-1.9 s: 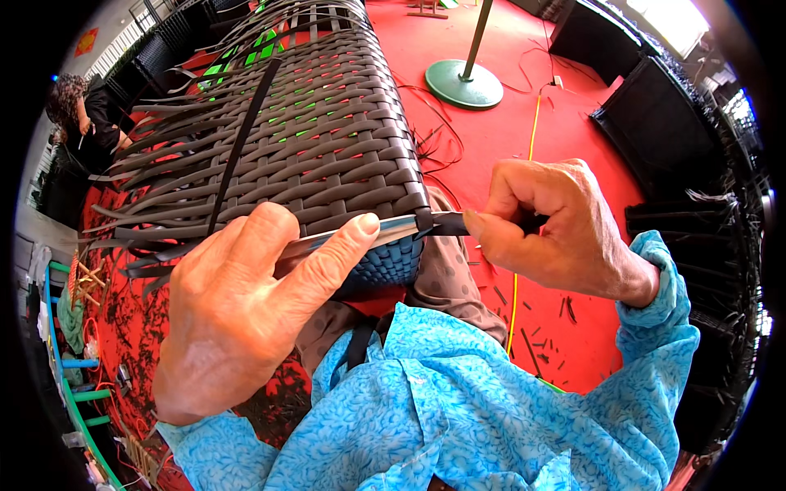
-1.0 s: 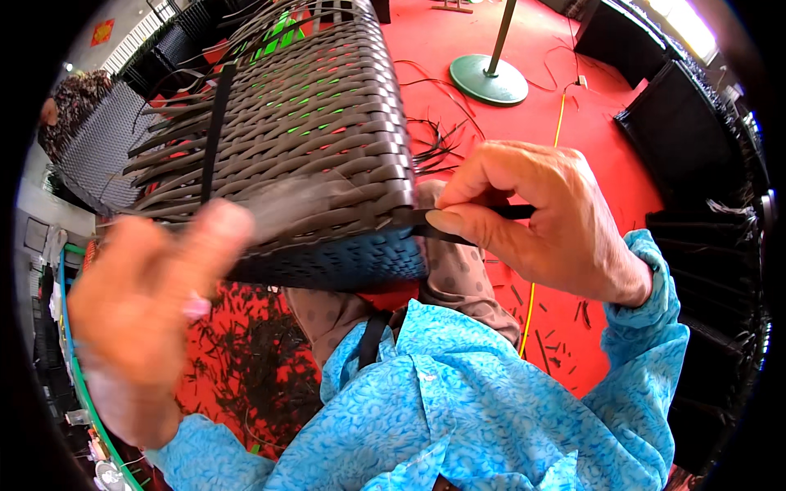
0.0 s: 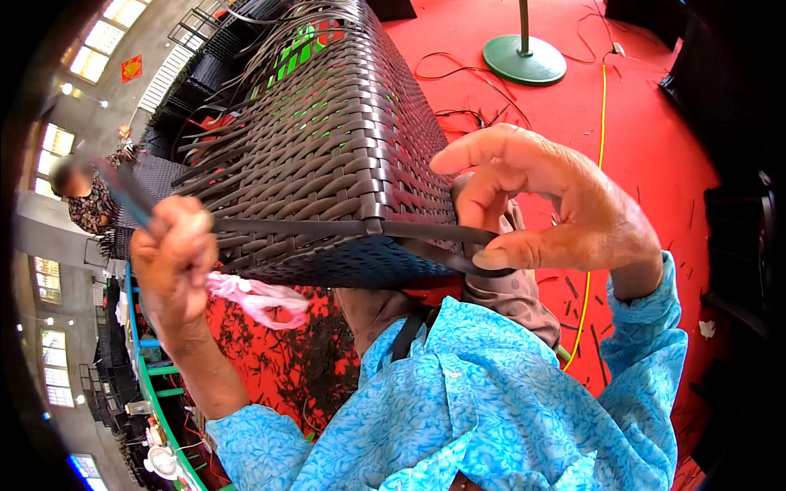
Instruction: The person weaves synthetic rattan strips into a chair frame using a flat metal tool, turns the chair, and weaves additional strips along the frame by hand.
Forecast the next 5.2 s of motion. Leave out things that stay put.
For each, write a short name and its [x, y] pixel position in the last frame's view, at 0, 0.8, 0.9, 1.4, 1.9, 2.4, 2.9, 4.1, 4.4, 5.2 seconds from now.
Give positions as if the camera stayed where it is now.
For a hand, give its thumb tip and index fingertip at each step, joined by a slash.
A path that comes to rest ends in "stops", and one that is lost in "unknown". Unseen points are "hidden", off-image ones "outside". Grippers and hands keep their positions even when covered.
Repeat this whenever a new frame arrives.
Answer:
dark woven rattan chair frame: [338, 153] [357, 135] [361, 135] [363, 138] [369, 143] [376, 151] [389, 128] [384, 159] [380, 134] [316, 147]
flat metal weaving tool with pink ribbon: [141, 206] [136, 358] [147, 326] [190, 294] [226, 280] [207, 294] [286, 278] [249, 237] [238, 228] [278, 366]
long dark synthetic rattan strip: [332, 228] [199, 252] [216, 239] [278, 250] [310, 263] [277, 266] [252, 217] [241, 191] [221, 192] [256, 221]
left hand: [193, 221]/[182, 243] [62, 350]/[46, 285] [128, 294]/[73, 229] [233, 250]/[128, 214] [318, 256]/[296, 224] [208, 297]/[261, 302] [370, 250]/[344, 202] [326, 235]/[303, 211] [330, 220]/[321, 197] [325, 396]/[242, 265]
right hand: [482, 282]/[441, 168] [382, 245]/[376, 194] [373, 254]/[364, 200] [381, 276]/[358, 220] [393, 272]/[393, 222] [400, 268]/[401, 230] [391, 265]/[396, 196] [418, 277]/[415, 224] [374, 255]/[360, 206] [356, 357]/[334, 290]

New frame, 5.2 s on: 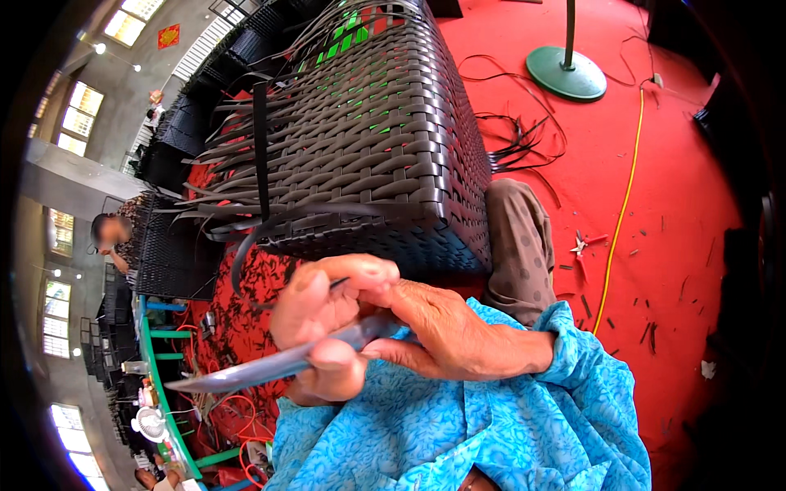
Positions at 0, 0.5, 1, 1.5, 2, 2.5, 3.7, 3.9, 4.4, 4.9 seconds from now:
flat metal weaving tool with pink ribbon: [289, 360] [566, 167] [584, 143] [245, 307] [217, 347] [317, 273] [306, 247] [305, 247] [313, 247] [318, 247]
long dark synthetic rattan strip: [289, 216] [275, 239] [271, 165] [286, 220] [365, 172] [495, 165] [491, 197] [490, 197] [494, 201] [500, 206]
left hand: [332, 397]/[268, 258] [348, 240]/[352, 195] [308, 218]/[304, 192] [295, 336]/[296, 317] [244, 355]/[217, 314] [317, 296]/[306, 258] [264, 280]/[295, 241] [257, 284]/[292, 241] [268, 290]/[299, 242] [279, 282]/[298, 241]
right hand: [366, 360]/[355, 293] [555, 235]/[529, 180] [602, 198]/[575, 176] [320, 343]/[310, 312] [330, 189]/[366, 173] [553, 70]/[509, 68] [542, 129]/[518, 132] [539, 132]/[515, 136] [546, 139]/[523, 141] [548, 145]/[526, 145]

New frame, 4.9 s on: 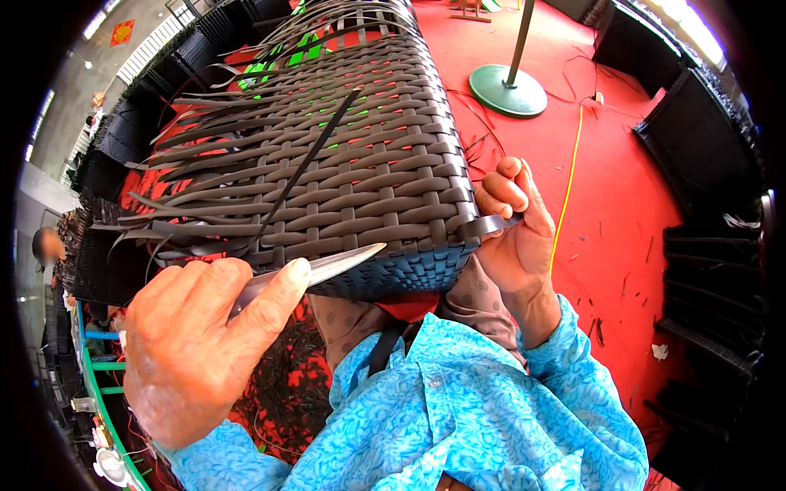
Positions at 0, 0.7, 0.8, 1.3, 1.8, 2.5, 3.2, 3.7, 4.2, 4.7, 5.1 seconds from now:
flat metal weaving tool with pink ribbon: [309, 273] [318, 278] [316, 278] [319, 265] [326, 264] [364, 255] [330, 258] stops
long dark synthetic rattan strip: [494, 223] [497, 228] [496, 228] [496, 228] [494, 229] [495, 244] [584, 200] [579, 202] [584, 211] [592, 209] [403, 128]
left hand: [262, 318]/[291, 267] [266, 325]/[295, 269] [260, 327]/[292, 269] [261, 311]/[310, 254] [274, 299]/[328, 254] [335, 268]/[374, 244] [211, 251]/[217, 217] [202, 253]/[196, 231] [197, 253]/[184, 250] [299, 264]/[279, 229] [382, 126]/[362, 77]
right hand: [531, 166]/[515, 166] [537, 171]/[520, 169] [537, 172]/[520, 168] [539, 177]/[520, 172] [536, 178]/[516, 176] [536, 180]/[515, 183] [705, 193]/[700, 171] [686, 183]/[684, 157] [668, 167]/[660, 144] [715, 113]/[695, 82] outside

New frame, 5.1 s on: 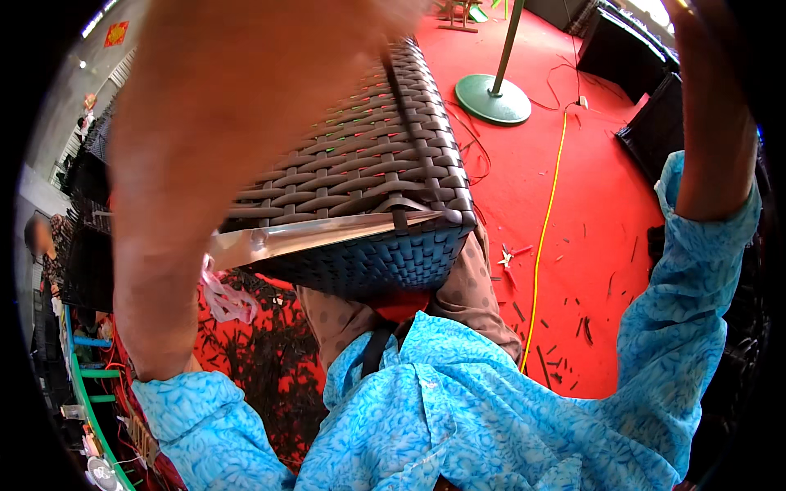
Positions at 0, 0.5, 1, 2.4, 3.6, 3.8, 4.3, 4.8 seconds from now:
flat metal weaving tool with pink ribbon: [325, 232] [325, 232] [325, 232] [325, 232] [130, 250] [116, 272] [308, 134] [569, 86]
long dark synthetic rattan strip: [405, 117] [416, 129] [463, 206] [455, 212] [531, 244] [519, 260] [575, 234] [582, 193]
left hand: [389, 112]/[369, 73] [161, 109]/[181, 88] [356, 248]/[355, 222] [511, 276]/[517, 257] [128, 280]/[121, 242] [172, 317]/[170, 261] [384, 176]/[382, 158] [347, 250]/[352, 224]
right hand: outside [323, 100]/[362, 110] [530, 198]/[569, 210] [499, 203]/[522, 217] [452, 205]/[480, 192] [443, 215]/[466, 196] [337, 16]/[304, 102] [571, 94]/[550, 103]

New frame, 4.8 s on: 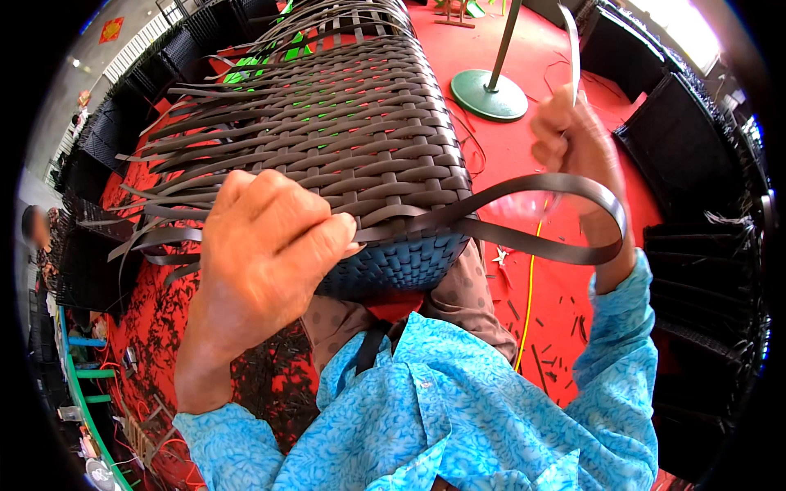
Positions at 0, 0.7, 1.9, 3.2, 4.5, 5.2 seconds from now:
dark woven rattan chair frame: [354, 145] [349, 150] [304, 162] [340, 155] [343, 160] [343, 160]
flat metal weaving tool with pink ribbon: [574, 80] [460, 91] [416, 287] [416, 299] hidden [209, 286]
long dark synthetic rattan strip: [589, 193] [187, 274] [239, 296] [215, 247] hidden [388, 171]
left hand: [337, 251]/[342, 223] [121, 397]/[110, 381] [227, 290]/[223, 281] [162, 248]/[149, 229] [156, 175]/[133, 110] [218, 357]/[211, 303]
right hand: [575, 89]/[553, 97] [442, 132]/[424, 126] [452, 247]/[412, 214] [449, 254]/[416, 214] [77, 157]/[85, 150] [392, 30]/[354, 46]

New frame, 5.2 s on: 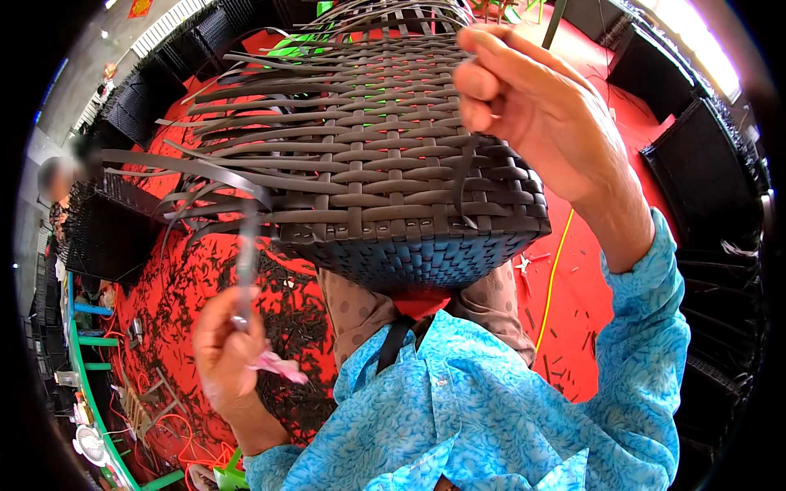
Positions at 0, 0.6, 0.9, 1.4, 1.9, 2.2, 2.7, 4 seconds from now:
flat metal weaving tool with pink ribbon: [247, 264] [281, 257] [292, 275] [271, 265] [271, 245] [266, 239] [290, 285] [284, 252]
long dark synthetic rattan strip: [467, 166] [492, 170] [489, 173] [488, 176] stops
left hand: [249, 340]/[244, 282] [226, 316]/[241, 260] [217, 322]/[248, 275] [205, 300]/[230, 261] [205, 281]/[240, 242] [206, 276]/[242, 232] [233, 339]/[254, 291] [210, 313]/[238, 252]
right hand: [487, 30]/[443, 37] [544, 81]/[495, 63] [542, 81]/[493, 64] [543, 83]/[493, 69] [545, 83]/[499, 69] [545, 81]/[499, 71] [550, 84]/[505, 69] [536, 100]/[500, 90]

